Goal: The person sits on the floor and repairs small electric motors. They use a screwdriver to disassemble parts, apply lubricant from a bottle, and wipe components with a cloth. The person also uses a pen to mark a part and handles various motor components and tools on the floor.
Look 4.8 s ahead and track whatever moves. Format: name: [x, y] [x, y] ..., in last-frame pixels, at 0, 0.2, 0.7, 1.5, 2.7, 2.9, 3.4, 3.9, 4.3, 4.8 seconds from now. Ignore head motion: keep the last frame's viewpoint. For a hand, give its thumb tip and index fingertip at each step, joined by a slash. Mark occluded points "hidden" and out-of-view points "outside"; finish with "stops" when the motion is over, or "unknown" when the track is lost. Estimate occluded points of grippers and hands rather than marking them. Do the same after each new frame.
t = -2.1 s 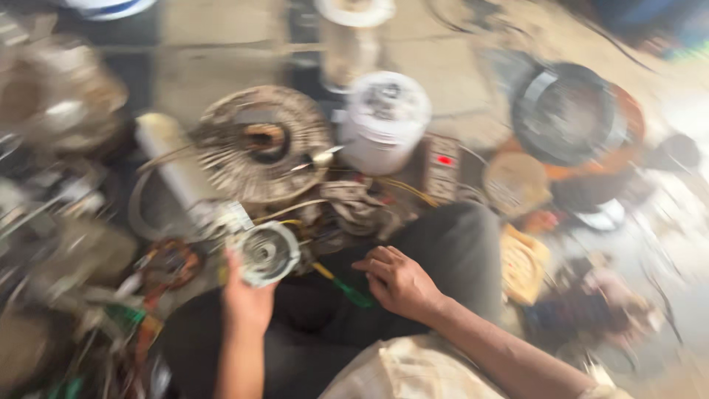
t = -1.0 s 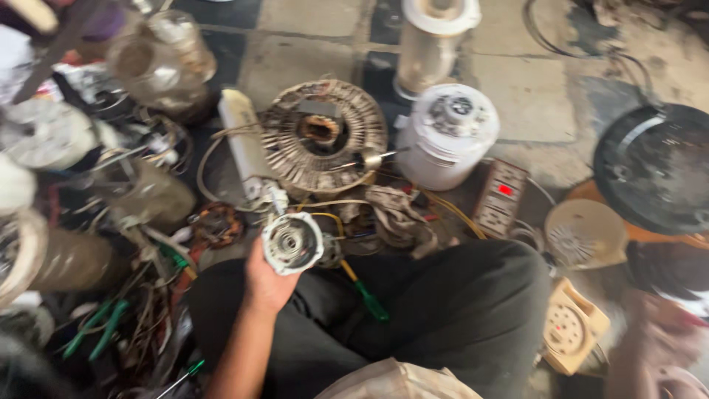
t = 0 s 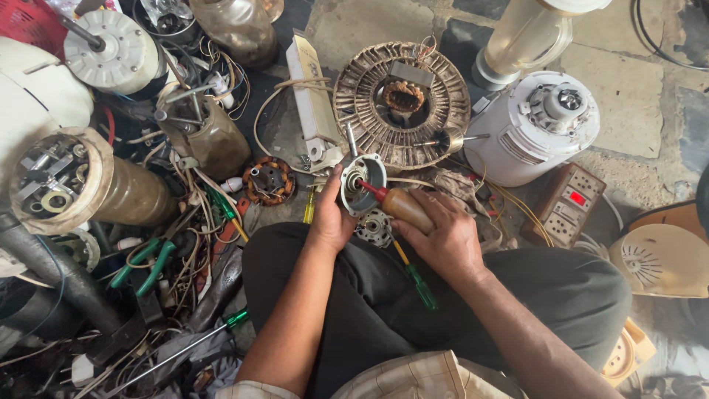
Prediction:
metal motor end cover with protruding pin: [362, 184] [364, 185] [364, 185] [363, 189] [362, 189] [363, 190] [363, 187] [350, 188] stops
oil bottle with red nozzle: [403, 207] [403, 207] [403, 213] [400, 212] [396, 220] [398, 215] [408, 216] [505, 180] [555, 192] [535, 203]
left hand: [335, 167]/[357, 158] [338, 168]/[358, 153] [339, 168]/[358, 153] [336, 168]/[364, 160] [337, 168]/[362, 161] [337, 169]/[361, 162] [336, 167]/[362, 161] [321, 170]/[346, 163] stops
right hand: [392, 227]/[414, 189] [392, 225]/[413, 189] [392, 230]/[413, 196] [388, 228]/[410, 196] [387, 235]/[406, 202] [388, 230]/[408, 197] [398, 230]/[417, 204] [489, 194]/[518, 167] [538, 206]/[557, 186] [528, 210]/[540, 197]

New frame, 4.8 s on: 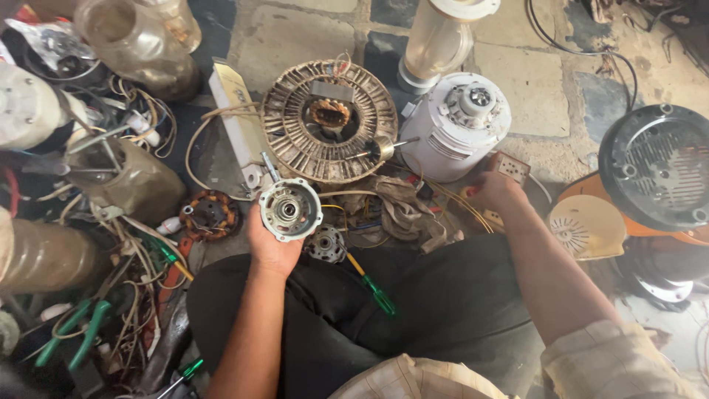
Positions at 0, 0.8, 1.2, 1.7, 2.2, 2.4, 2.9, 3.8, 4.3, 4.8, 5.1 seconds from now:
metal motor end cover with protruding pin: [290, 209] [289, 207] [293, 207] [298, 206] [298, 202] [298, 204] [301, 205] [302, 208] [312, 213] [291, 199] [301, 189]
motor rotor with steel shaft: [381, 149] [377, 149] [381, 147] [354, 188] [361, 200] [359, 208] [333, 206] [317, 208] [348, 217] [445, 209] [437, 200]
left hand: [258, 195]/[285, 184] [254, 191]/[291, 181] [263, 187]/[296, 181] [270, 185]/[307, 180] [289, 190]/[300, 171] [294, 193]/[299, 172] [283, 191]/[301, 176] [289, 193]/[302, 177] [296, 194]/[310, 178] [246, 185]/[293, 171] [260, 179]/[286, 176]
right hand: [467, 199]/[477, 185] [379, 172]/[372, 130] [371, 172]/[383, 131] [344, 207]/[357, 165] [363, 215]/[368, 189] [374, 214]/[371, 199] [338, 216]/[342, 196] [319, 226]/[326, 196] [352, 235]/[360, 200] [461, 205]/[445, 198] [462, 198]/[441, 201]

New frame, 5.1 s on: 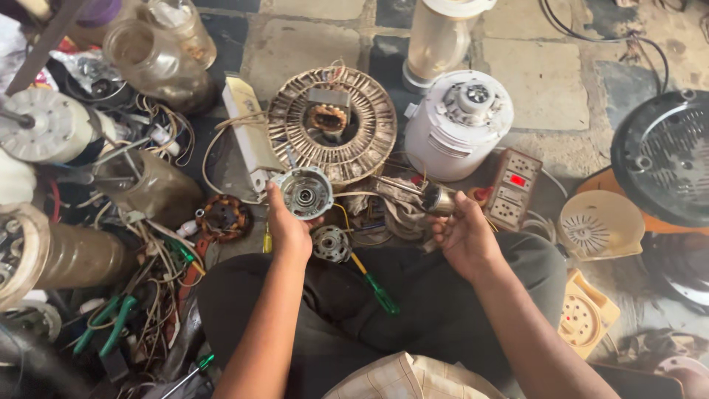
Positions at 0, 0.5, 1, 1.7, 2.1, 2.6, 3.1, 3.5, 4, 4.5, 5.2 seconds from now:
metal motor end cover with protruding pin: [305, 193] [311, 179] [315, 169] stops
motor rotor with steel shaft: [439, 199] [441, 200] [440, 201] [431, 205] [415, 211] [371, 224] [407, 132] [386, 124] [390, 125] stops
left hand: [270, 185]/[295, 181] [282, 183]/[298, 177] [290, 186]/[299, 186] [411, 231]/[406, 208] [414, 221]/[406, 199] [369, 223]/[366, 221] [314, 211]/[303, 195] [256, 210]/[254, 205] [262, 207]/[261, 204] [268, 209]/[266, 205] [272, 210]/[269, 204]
right hand: [463, 196]/[443, 200] [463, 194]/[440, 204] [461, 194]/[439, 204] [452, 197]/[431, 206] [441, 201]/[416, 219] [399, 243]/[397, 237] [409, 166]/[405, 178] [393, 151]/[388, 160] [390, 152]/[392, 160] [414, 143]/[413, 144] [444, 167]/[436, 162]

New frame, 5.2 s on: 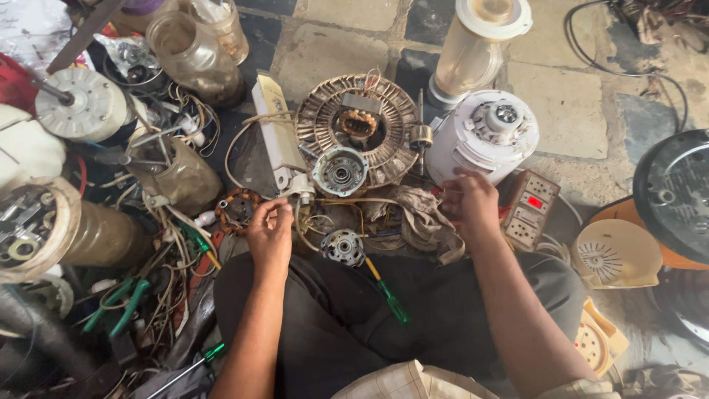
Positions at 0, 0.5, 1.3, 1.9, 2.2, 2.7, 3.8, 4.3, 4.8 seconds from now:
round perforated metal motor end cover: [342, 248] [342, 248] [326, 240] [363, 234] [325, 219] [310, 214] [323, 223] [317, 232] [329, 222]
oil bottle with red nozzle: [494, 212] [494, 212] [494, 212] [494, 212] [494, 212] [494, 212] [504, 213] [524, 201] [395, 226]
green-handled screwdriver with yellow shaft: [384, 289] [377, 285] [449, 277] [459, 274] [383, 297] [377, 324] [369, 323] stops
left hand: [288, 207]/[285, 201] [284, 205]/[282, 201] [366, 253]/[354, 234] [360, 251]/[355, 206] [288, 217]/[325, 197] [270, 206]/[327, 196] [284, 201]/[339, 205] [277, 204]/[338, 211] [291, 201]/[339, 205]
right hand: [463, 179]/[454, 174] [363, 253]/[360, 230] [434, 244]/[427, 230] [450, 243]/[440, 230] [387, 304]/[381, 277] [373, 309]/[367, 292] [505, 230]/[506, 195] [516, 213]/[525, 193] [386, 251]/[398, 210]

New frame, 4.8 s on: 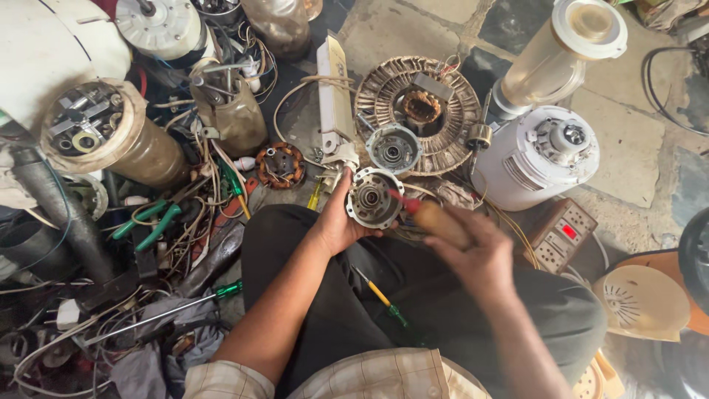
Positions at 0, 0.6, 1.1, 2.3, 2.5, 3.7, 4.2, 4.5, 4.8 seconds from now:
round perforated metal motor end cover: [374, 198] [374, 197] [372, 198] [374, 199] [375, 198] [365, 194] [373, 200] [368, 199] [359, 191]
oil bottle with red nozzle: [436, 221] [412, 218] [412, 220] [410, 216] [412, 216] [554, 207] [553, 207] [550, 205] [545, 205]
left hand: [343, 168]/[387, 184] [344, 168]/[381, 183] [344, 168]/[385, 184] [352, 172]/[387, 188] [352, 171]/[386, 188] [335, 162]/[384, 174] [345, 178]/[378, 177] [345, 173]/[378, 172] [333, 169]/[375, 169]
right hand: [428, 241]/[451, 204] [402, 236]/[422, 202] [405, 239]/[420, 203] [411, 237]/[420, 201] [410, 238]/[420, 203] [553, 212]/[563, 199] [536, 214]/[556, 203] [532, 214]/[555, 201] [529, 213]/[550, 200]

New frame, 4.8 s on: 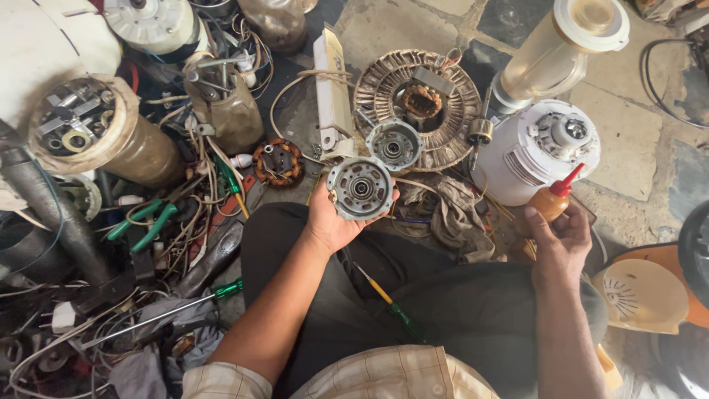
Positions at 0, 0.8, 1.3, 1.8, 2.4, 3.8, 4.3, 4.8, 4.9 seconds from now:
round perforated metal motor end cover: [361, 188] [364, 188] [360, 184] [375, 178] [380, 173] [383, 184] [392, 209] stops
left hand: [336, 166]/[378, 166] [331, 161]/[367, 165] [331, 166]/[355, 169] [346, 183]/[357, 169] [383, 202]/[366, 160] [382, 200]/[373, 163] [375, 206]/[390, 178] [374, 203]/[386, 173] [374, 203]/[385, 173]

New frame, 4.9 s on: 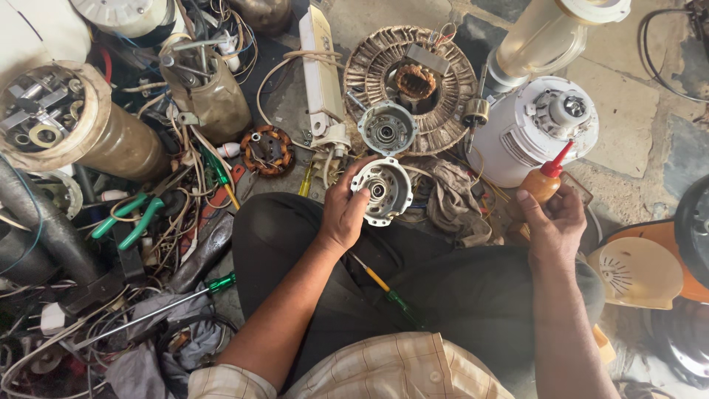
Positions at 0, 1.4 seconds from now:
round perforated metal motor end cover: [381, 192] [360, 170]
oil bottle with red nozzle: [541, 184] [531, 205]
left hand: [365, 190]/[375, 158] [324, 157]/[355, 151]
right hand: [523, 194]/[544, 181] [526, 217]/[536, 197]

